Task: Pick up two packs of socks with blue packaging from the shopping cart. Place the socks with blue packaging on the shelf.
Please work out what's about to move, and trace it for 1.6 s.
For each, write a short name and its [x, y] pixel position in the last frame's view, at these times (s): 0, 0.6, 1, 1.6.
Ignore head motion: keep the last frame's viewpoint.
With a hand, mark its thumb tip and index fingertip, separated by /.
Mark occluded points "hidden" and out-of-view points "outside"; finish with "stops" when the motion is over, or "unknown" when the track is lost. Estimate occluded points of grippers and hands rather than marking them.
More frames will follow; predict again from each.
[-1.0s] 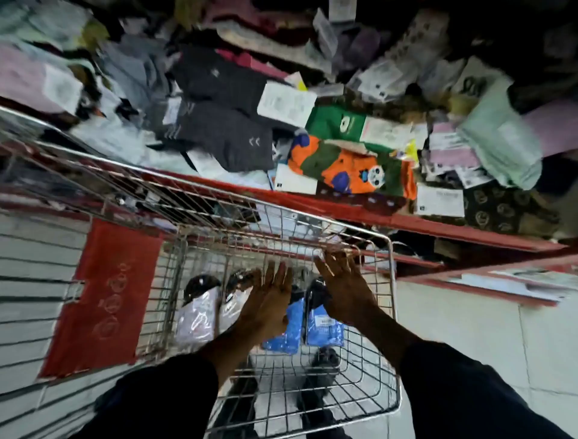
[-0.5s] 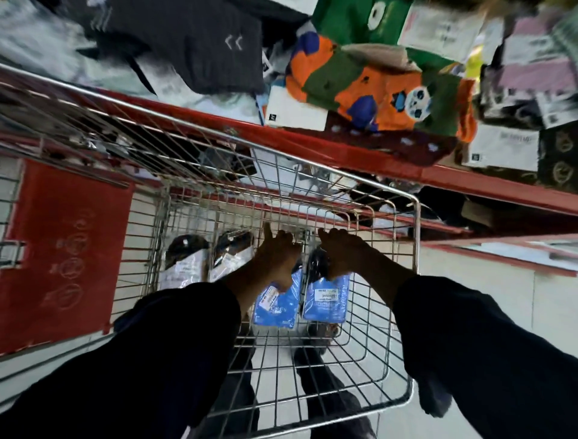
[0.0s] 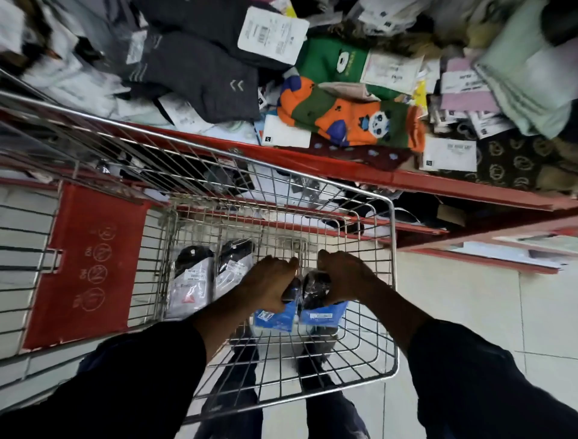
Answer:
left hand: [280, 302]/[289, 264] [90, 93]/outside unknown
right hand: [317, 304]/[323, 266] [399, 97]/outside unknown

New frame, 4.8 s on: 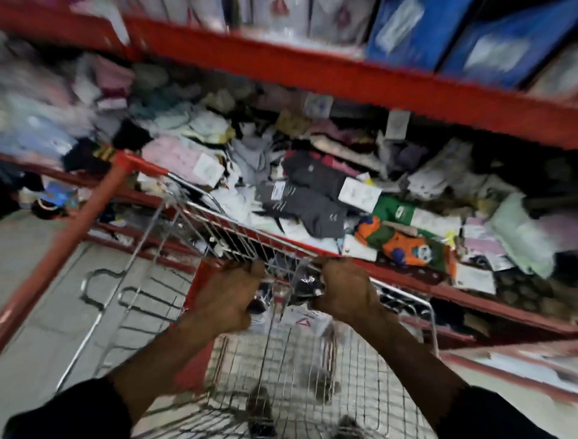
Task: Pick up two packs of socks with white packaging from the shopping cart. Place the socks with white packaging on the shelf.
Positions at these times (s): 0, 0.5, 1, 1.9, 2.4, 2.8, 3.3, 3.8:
white Reebok sock pack: [257, 312] [199, 76] outside outside outside outside stops
white Reebok sock pack: [305, 303] [336, 116] outside [335, 17] [328, 22] [336, 17] stops
left hand: [249, 308]/[259, 269] [207, 100]/[243, 7] outside outside outside [278, 4]/outside [330, 14]/outside [329, 9]/outside
right hand: [306, 303]/[311, 271] [349, 120]/[364, 41] outside outside outside outside outside [412, 6]/outside

